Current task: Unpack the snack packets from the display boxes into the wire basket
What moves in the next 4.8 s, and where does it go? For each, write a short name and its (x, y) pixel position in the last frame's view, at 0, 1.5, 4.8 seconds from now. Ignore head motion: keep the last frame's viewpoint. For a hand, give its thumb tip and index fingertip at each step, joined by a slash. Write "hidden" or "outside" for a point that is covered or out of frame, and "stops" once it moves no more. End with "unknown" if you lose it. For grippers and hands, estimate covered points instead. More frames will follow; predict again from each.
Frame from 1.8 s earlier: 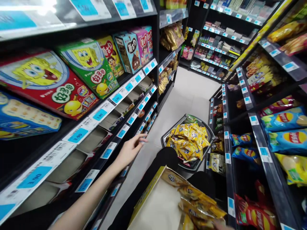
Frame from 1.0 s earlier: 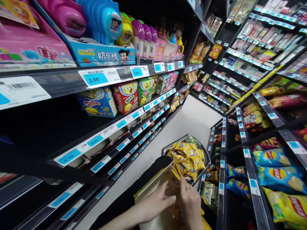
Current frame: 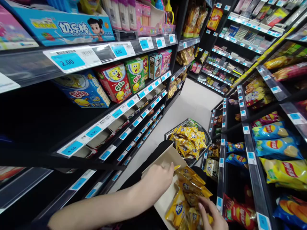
yellow snack packet: (176, 169) (162, 174) (162, 174)
left hand: (160, 175)/(172, 164) outside/(191, 214) (176, 124)/(173, 123)
right hand: (197, 202)/(198, 195) (212, 207)/(214, 189) (201, 188)/(204, 179)

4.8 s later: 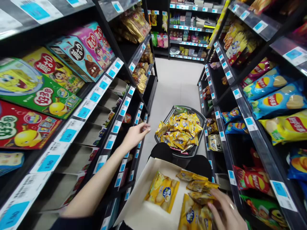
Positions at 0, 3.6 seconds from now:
left hand: (151, 129)/(150, 128) (189, 133)/(186, 132)
right hand: (206, 197)/(206, 183) (220, 201)/(216, 190)

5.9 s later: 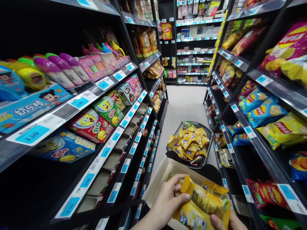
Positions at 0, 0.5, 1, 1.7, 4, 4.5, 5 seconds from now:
yellow snack packet: hidden hidden (199, 195) (196, 208) (211, 217) (215, 219) (207, 213)

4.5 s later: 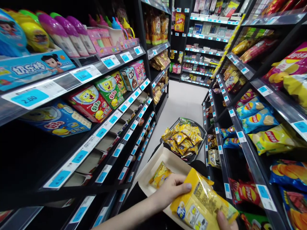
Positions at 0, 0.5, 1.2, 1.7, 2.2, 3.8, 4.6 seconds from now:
yellow snack packet: (201, 203) (194, 199) (184, 135) hidden hidden hidden hidden
yellow snack packet: hidden hidden hidden (190, 204) (205, 213) (205, 228) (200, 221)
left hand: (191, 186)/(190, 191) (189, 207)/(193, 200) unknown

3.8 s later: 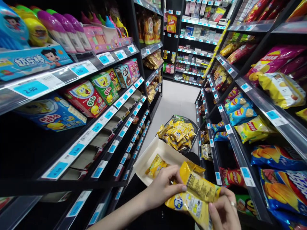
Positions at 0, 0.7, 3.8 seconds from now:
yellow cardboard display box: (166, 172) (166, 172) (171, 169)
yellow snack packet: (157, 167) (157, 167) (165, 173)
left hand: (189, 188)/(179, 187) (193, 191)/(193, 185) (174, 183)/(174, 175)
right hand: (211, 198)/(211, 213) (201, 192)/(205, 208) (199, 128)/(199, 129)

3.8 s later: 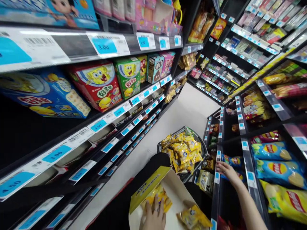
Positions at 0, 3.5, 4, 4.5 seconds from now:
yellow cardboard display box: (168, 204) hidden hidden (172, 214)
yellow snack packet: (194, 218) (207, 146) hidden hidden
right hand: (217, 162)/(216, 162) (214, 149)/(213, 154) unknown

